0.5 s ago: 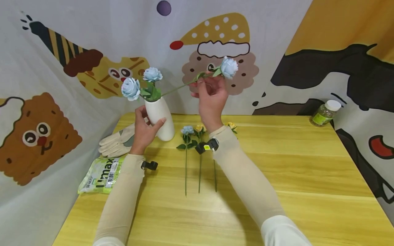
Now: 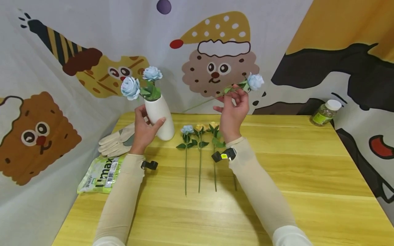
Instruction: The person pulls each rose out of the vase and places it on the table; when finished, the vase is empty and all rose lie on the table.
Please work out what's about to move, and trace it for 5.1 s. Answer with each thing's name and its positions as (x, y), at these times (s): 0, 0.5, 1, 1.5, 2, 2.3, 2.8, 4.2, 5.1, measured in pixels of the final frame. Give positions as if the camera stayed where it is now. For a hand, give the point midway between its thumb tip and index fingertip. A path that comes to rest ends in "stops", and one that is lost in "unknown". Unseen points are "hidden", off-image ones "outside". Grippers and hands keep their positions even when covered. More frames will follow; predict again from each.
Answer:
light blue rose: (255, 82) (249, 88) (243, 106) (245, 120) (241, 127) stops
right hand: (231, 88) (239, 103) (242, 122) (248, 135) (244, 141) (244, 142) (248, 136) (207, 115) (156, 104)

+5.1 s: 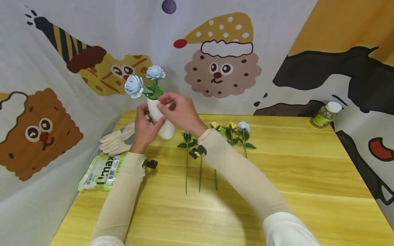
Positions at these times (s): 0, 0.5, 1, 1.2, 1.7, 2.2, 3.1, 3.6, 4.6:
large light blue rose: (134, 86) (134, 86) (139, 86) (146, 80) (176, 69) (203, 63) (244, 80) (241, 87) (254, 107)
right hand: (159, 103) (146, 96) (150, 95) (152, 89) (167, 81) (188, 75) (227, 83) (227, 98) (251, 123)

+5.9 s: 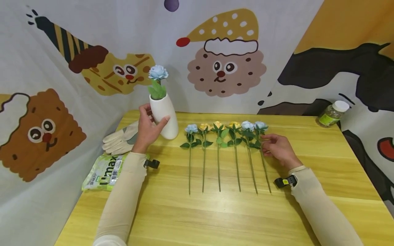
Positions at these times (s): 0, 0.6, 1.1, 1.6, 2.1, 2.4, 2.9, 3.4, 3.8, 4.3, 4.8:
light blue rose with pale leaves: (158, 73) (158, 73) (158, 73) (158, 73) (158, 73) (158, 73) (158, 73) (160, 80) (157, 82) (162, 69) (163, 70)
right hand: (264, 141) (266, 139) (262, 129) (245, 119) (219, 106) (202, 100) (173, 88) (162, 88) (163, 89) (163, 77) (163, 75)

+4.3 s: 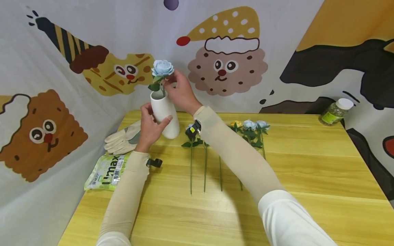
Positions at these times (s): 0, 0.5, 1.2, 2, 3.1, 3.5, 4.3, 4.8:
light blue rose with pale leaves: (163, 68) (164, 69) (175, 50) (219, 47) (249, 80) (251, 91) (273, 107) (283, 118)
right hand: (163, 77) (163, 74) (173, 65) (204, 60) (239, 93) (248, 106) (275, 121) (287, 131)

